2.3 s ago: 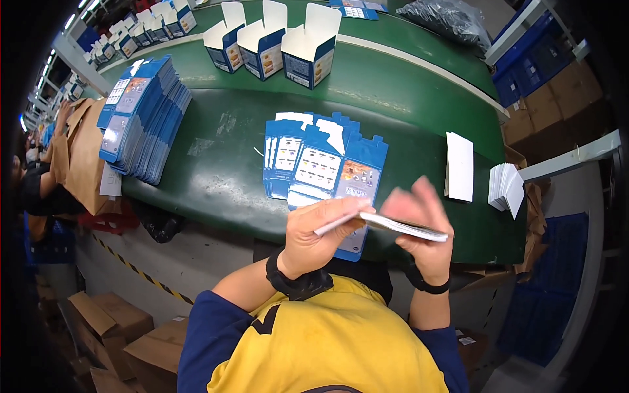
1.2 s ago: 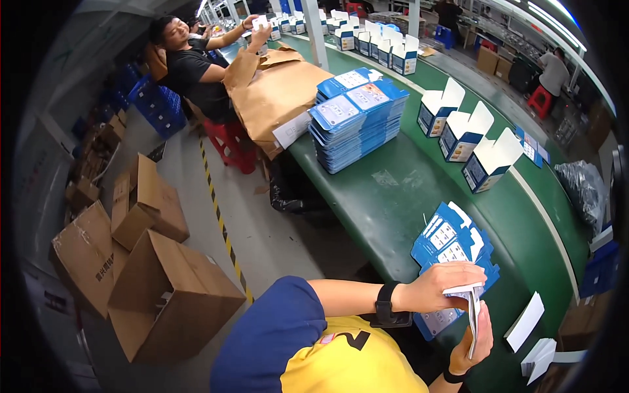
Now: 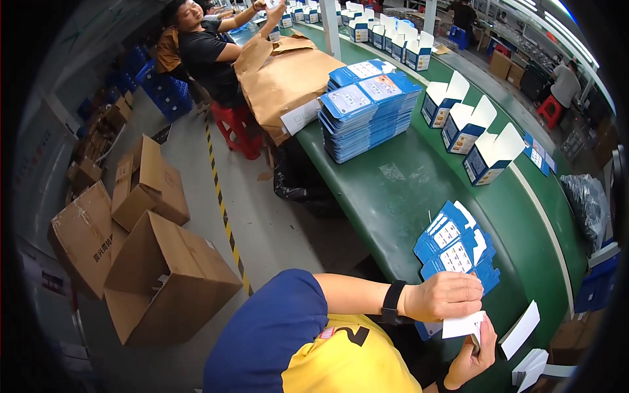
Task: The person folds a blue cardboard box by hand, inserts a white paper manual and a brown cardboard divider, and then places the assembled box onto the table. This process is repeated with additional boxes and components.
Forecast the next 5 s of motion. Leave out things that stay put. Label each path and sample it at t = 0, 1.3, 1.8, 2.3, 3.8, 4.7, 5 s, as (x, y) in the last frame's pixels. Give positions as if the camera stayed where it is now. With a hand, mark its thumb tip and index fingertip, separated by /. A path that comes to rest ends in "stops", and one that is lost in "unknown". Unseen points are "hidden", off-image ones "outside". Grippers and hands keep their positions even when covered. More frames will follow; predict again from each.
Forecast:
white folded cardboard insert: (466, 325) (447, 327) (457, 321) (453, 311) (513, 296) (434, 206) (438, 216)
blue cardboard box: (488, 159) (488, 159) (488, 159) (488, 159) (462, 136) (431, 233) (437, 233)
left hand: (471, 312)/(475, 303) (461, 313)/(464, 310) (463, 309)/(465, 302) (452, 296)/(461, 289) (461, 154)/(441, 116) (412, 252)/(410, 241) (416, 247)/(418, 231)
right hand: (472, 335)/(483, 319) (440, 350)/(466, 317) (460, 338)/(486, 336) (468, 321)/(479, 299) (515, 305)/(545, 287) (451, 234)/(450, 204) (445, 239)/(441, 213)

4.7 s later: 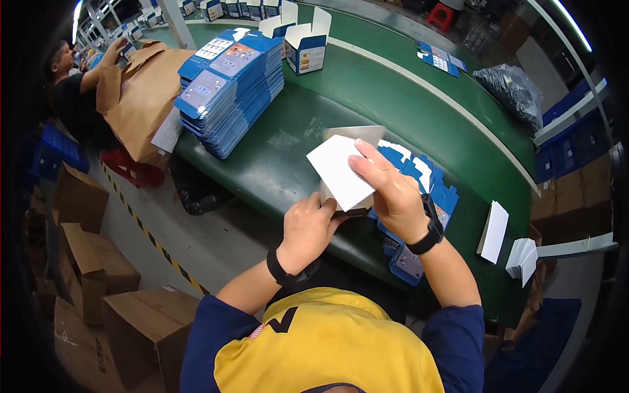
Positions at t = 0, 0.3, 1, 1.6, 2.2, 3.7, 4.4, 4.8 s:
white folded cardboard insert: (339, 170) (349, 176) (347, 166) (348, 163) (346, 156) (350, 164) (354, 170) (354, 172)
blue cardboard box: (352, 189) (358, 187) (352, 183) (352, 181) (351, 178) (355, 174) stops
left hand: (342, 217)/(333, 208) (343, 212)/(336, 196) (338, 210)/(337, 201) (338, 207)/(335, 193) (335, 202)/(330, 197) (341, 199)/(336, 170) stops
right hand: (373, 189)/(356, 163) (369, 194)/(351, 172) (358, 184)/(339, 162) (371, 193)/(336, 171) (371, 187)/(341, 161) (361, 199)/(342, 171) (360, 210)/(343, 173) (367, 220)/(355, 189)

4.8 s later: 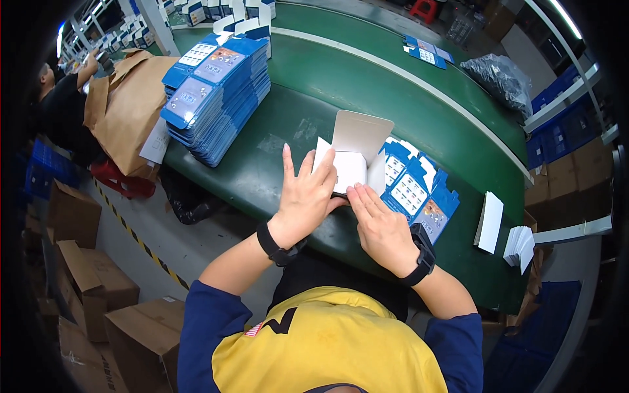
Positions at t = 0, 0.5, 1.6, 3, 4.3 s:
blue cardboard box: (352, 177) (355, 177) (361, 177) (358, 175) (343, 136)
left hand: (336, 198)/(331, 171) (338, 192)/(330, 171) (338, 199)/(336, 193) (338, 202)/(338, 186) (344, 203)/(335, 196)
right hand: (364, 219)/(350, 189) (354, 200)/(353, 191) (371, 180)/(369, 178) (361, 175)/(344, 153) (369, 184)/(360, 183)

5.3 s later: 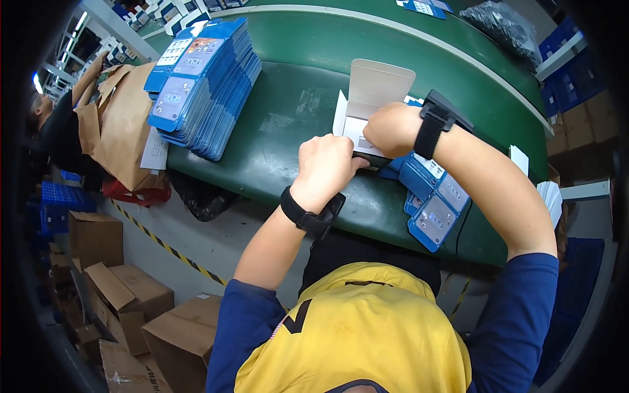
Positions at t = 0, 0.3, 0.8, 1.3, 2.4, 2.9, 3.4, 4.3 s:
white folded cardboard insert: (358, 135) (359, 131) (366, 112) (333, 21) hidden hidden hidden hidden
blue cardboard box: (368, 138) (374, 140) (386, 106) (339, 20) (336, 5) stops
blue cardboard box: (435, 190) (435, 190) (435, 190) (435, 190) (468, 190) (476, 207) (503, 213) (505, 240)
left hand: (362, 164)/(343, 160) (362, 161)/(344, 156) (342, 132)/(338, 133) (310, 40)/(320, 21) (452, 178)/(434, 141) (474, 190)/(444, 137) (461, 277)/(472, 190) (450, 249)/(471, 242)
right hand: (388, 146)/(387, 141) (386, 138)/(383, 133) (499, 206)/(499, 192) (485, 227)/(485, 216) (469, 208)/(499, 187) (456, 244)/(465, 223) (472, 247)/(513, 173) (497, 242)/(510, 191)

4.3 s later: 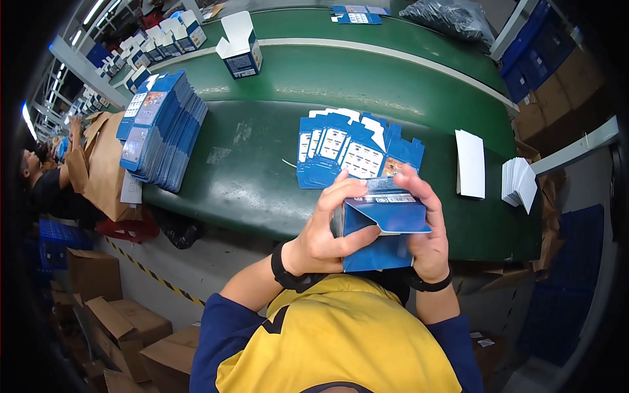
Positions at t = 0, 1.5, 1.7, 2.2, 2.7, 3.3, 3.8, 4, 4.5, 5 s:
blue cardboard box: (383, 226) (374, 239) (373, 221) (384, 203) (379, 67) (363, 58) stops
blue cardboard box: (378, 163) (378, 163) (378, 163) (380, 173) (381, 177) (375, 180) (368, 207) (404, 199) (394, 220) (382, 219)
left hand: (369, 248)/(379, 236) (375, 253)/(370, 225) (380, 241)/(337, 152) (372, 230)/(381, 243) (346, 169)/(340, 142) (360, 187)/(341, 140) (358, 213)/(338, 141) (378, 292)/(387, 177) (362, 230)/(364, 183) (354, 242)/(378, 230)
right hand: (408, 232)/(413, 174) (432, 227)/(417, 179) (445, 272)/(430, 165) (457, 195)/(423, 146) (377, 85)/(410, 52) (386, 207)/(419, 173) (371, 235)/(391, 187) (370, 247)/(425, 156) (407, 260)/(439, 166) (395, 233)/(409, 177)

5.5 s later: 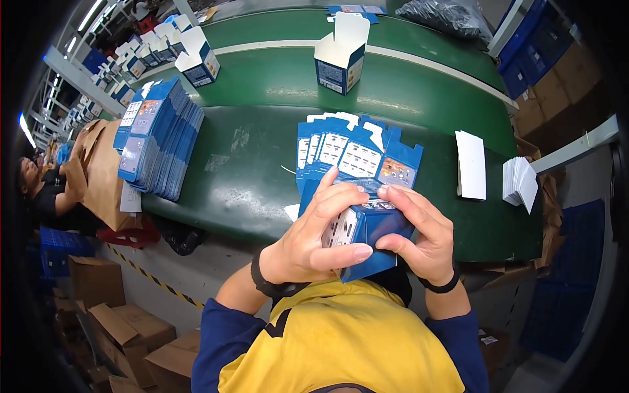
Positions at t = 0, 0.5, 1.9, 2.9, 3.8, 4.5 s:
blue cardboard box: (364, 231) (362, 237) (393, 152) (353, 67) stops
blue cardboard box: (378, 167) (378, 167) (378, 167) (368, 182) (386, 202) (387, 234)
left hand: (362, 253)/(371, 251) (371, 263)/(368, 219) (344, 183)/(373, 174) (353, 163)/(325, 141) (363, 240)/(358, 159) (357, 227)/(351, 190)
right hand: (374, 248)/(385, 196) (372, 236)/(376, 195) (417, 158)/(399, 129) (385, 205)/(417, 168) (371, 260)/(398, 179) (400, 304)/(410, 194)

